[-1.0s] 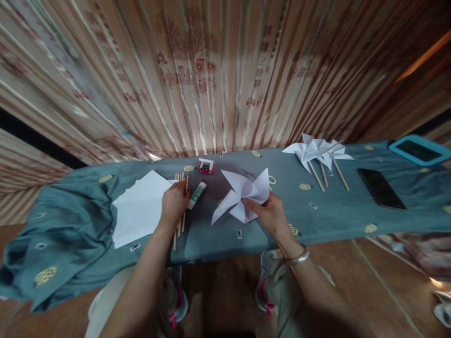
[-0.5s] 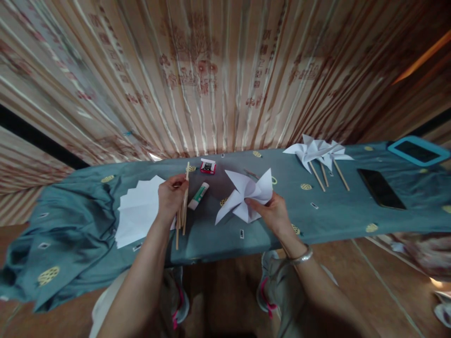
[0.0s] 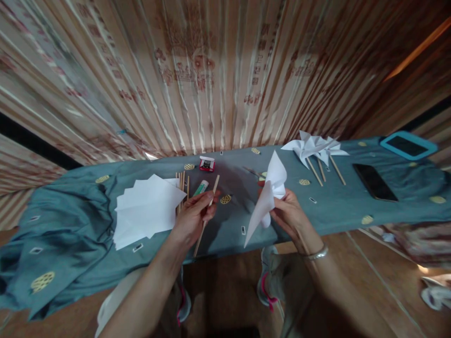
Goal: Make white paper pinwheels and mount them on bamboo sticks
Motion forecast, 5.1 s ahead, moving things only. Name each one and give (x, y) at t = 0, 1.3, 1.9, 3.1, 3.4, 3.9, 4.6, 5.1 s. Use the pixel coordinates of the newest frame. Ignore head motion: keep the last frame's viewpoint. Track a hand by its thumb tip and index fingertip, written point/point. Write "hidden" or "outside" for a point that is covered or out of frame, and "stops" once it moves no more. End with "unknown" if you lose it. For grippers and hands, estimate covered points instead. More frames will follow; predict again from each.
white paper pinwheel: (270, 192) (259, 220) (255, 217) (262, 226) (251, 246) (247, 245) (250, 242) (250, 241)
bamboo stick: (206, 215) (223, 213) (227, 218) (233, 224) (235, 220) (238, 219) stops
left hand: (219, 195)/(218, 195) (236, 203)/(233, 220) (241, 212)/(242, 212) (241, 219)/(247, 217) (237, 222)/(240, 220) (241, 221)/(243, 220) stops
right hand: (260, 200)/(261, 187) (244, 207)/(243, 200) (242, 213)/(248, 202) (253, 224)/(257, 211) (251, 237)/(246, 227) (254, 236)/(244, 219) (251, 233)/(244, 224) (251, 233)/(243, 222)

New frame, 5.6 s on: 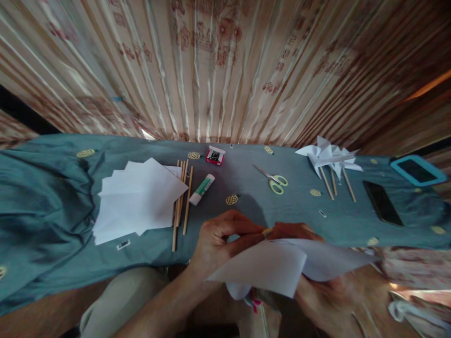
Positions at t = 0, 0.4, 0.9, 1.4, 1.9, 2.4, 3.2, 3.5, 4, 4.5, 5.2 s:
white paper pinwheel: (283, 261) (261, 229) (246, 214) (244, 212) (242, 213) (245, 214) (243, 213) (243, 212) (246, 213) (248, 213) (243, 211)
left hand: (265, 235)/(267, 235) (247, 224)/(255, 224) (238, 219)/(244, 220) (242, 217)/(240, 220) (239, 218)/(238, 224) (239, 221)/(241, 224) (236, 221)/(241, 223) (243, 220)/(242, 222) (239, 222)/(236, 235) (237, 223)/(236, 237) (238, 220)/(240, 229)
right hand: (279, 252)/(270, 240) (258, 229)/(256, 220) (246, 218)/(244, 214) (244, 216)/(242, 211) (243, 216)/(242, 219) (243, 219)/(245, 223) (243, 218)/(246, 224) (243, 218)/(245, 223) (242, 222)/(245, 225) (242, 220)/(246, 226) (243, 219)/(244, 222)

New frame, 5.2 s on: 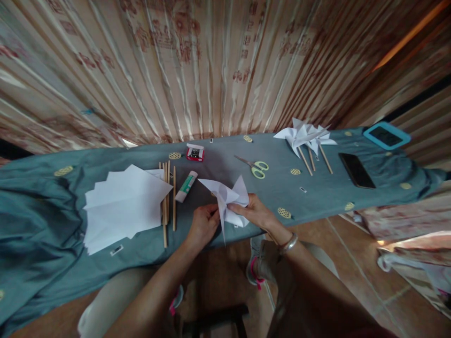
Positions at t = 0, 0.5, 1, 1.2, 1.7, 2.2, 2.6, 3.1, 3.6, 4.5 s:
white paper pinwheel: (227, 200) (227, 200) (226, 202) (226, 202) (226, 202) (227, 203) (228, 205) (226, 206) (225, 205) (232, 188)
left hand: (223, 209)/(227, 218) (228, 209)/(227, 221) (227, 211)/(227, 220) (229, 211)/(229, 220) (230, 211)/(230, 218) (228, 211)/(228, 221) (230, 212)/(224, 225) (225, 217)/(222, 229) (222, 214)/(221, 227) (226, 209)/(224, 218)
right hand: (227, 207)/(230, 210) (227, 208)/(227, 207) (228, 208)/(229, 207) (227, 208)/(228, 207) (227, 208)/(228, 207) (228, 210)/(232, 210) (228, 211)/(233, 211) (226, 210)/(229, 213) (223, 210)/(228, 212) (234, 194)/(231, 190)

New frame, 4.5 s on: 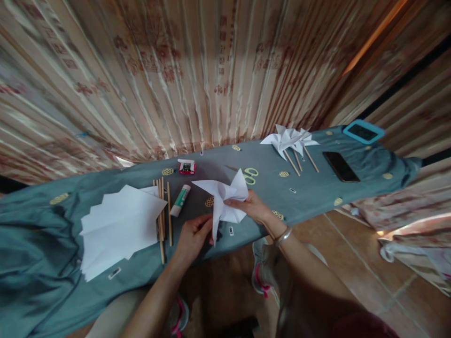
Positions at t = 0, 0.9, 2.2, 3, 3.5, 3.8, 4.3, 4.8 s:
white paper pinwheel: (224, 198) (214, 179) (209, 163) (218, 173) (216, 170) (211, 169) (222, 175) (216, 171)
bamboo stick: (212, 236) (205, 219) (201, 199) (210, 211) (210, 210) (207, 207) (214, 214) (211, 208)
left hand: (219, 219)/(219, 228) (210, 207)/(212, 208) (205, 203)/(202, 197) (211, 221)/(210, 217) (212, 220)/(211, 214) (209, 217)/(208, 211) (215, 223)/(214, 218) (213, 219)/(212, 215)
right hand: (225, 204)/(224, 200) (242, 177)/(235, 167) (198, 226)/(204, 233) (256, 181)/(253, 158) (234, 206)/(219, 193) (246, 196)/(237, 198) (256, 191)/(248, 170) (257, 192)/(245, 196)

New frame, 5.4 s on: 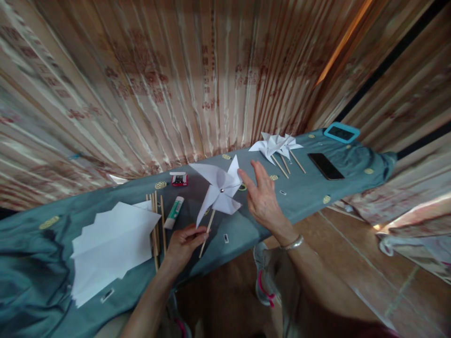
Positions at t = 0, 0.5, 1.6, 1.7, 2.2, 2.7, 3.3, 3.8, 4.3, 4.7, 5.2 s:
white paper pinwheel: (221, 190) (218, 187) (217, 187) (215, 185) (201, 180) (214, 168) (259, 144) (258, 149) stops
bamboo stick: (210, 223) (208, 222) (207, 222) (206, 221) (203, 217) (215, 204) (266, 170) (267, 167) (270, 170) stops
left hand: (208, 234)/(209, 231) (207, 233)/(208, 229) (205, 232)/(207, 228) (205, 231)/(207, 227) (206, 228)/(206, 222) (207, 225)/(206, 218) (207, 227)/(207, 220) (208, 227)/(208, 220) (204, 227)/(206, 221) (169, 227)/(173, 218) (146, 239)/(140, 222)
right hand: (253, 193)/(239, 172) (256, 190)/(247, 168) (255, 194)/(247, 166) (251, 199)/(240, 175) (204, 245)/(206, 243) (214, 227)/(214, 229) (269, 182)/(271, 187) (269, 177)/(272, 178) (269, 171)/(272, 171) (211, 206)/(211, 207) (186, 219)/(179, 213)

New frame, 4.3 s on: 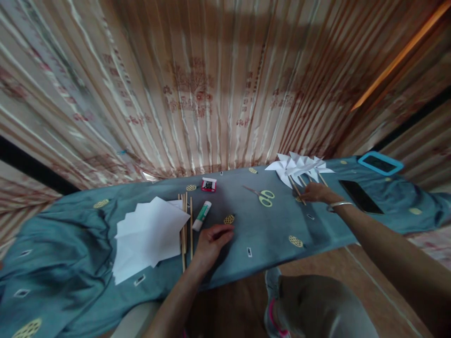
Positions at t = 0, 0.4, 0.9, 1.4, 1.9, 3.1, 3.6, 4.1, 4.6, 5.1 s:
white square paper sheet: (156, 226) (156, 226) (156, 226) (156, 226) (158, 226) (234, 219) (246, 229) (244, 226) (244, 228) (242, 225)
left hand: (233, 234)/(234, 228) (201, 226)/(204, 219) (175, 233)/(172, 216) (181, 230)/(175, 214) (177, 228)/(176, 217) (237, 240)/(239, 235) (250, 252)/(252, 249) (236, 243)/(237, 246) (230, 244)/(230, 231) (233, 251)/(242, 236)
right hand: (297, 190)/(300, 191) (239, 215)/(237, 216) (213, 223)/(207, 215) (209, 222)/(203, 214) (210, 221)/(204, 214) (255, 235)/(248, 233) (261, 244)/(249, 234) (258, 237)/(256, 244) (257, 228)/(259, 238) (251, 220)/(247, 216)

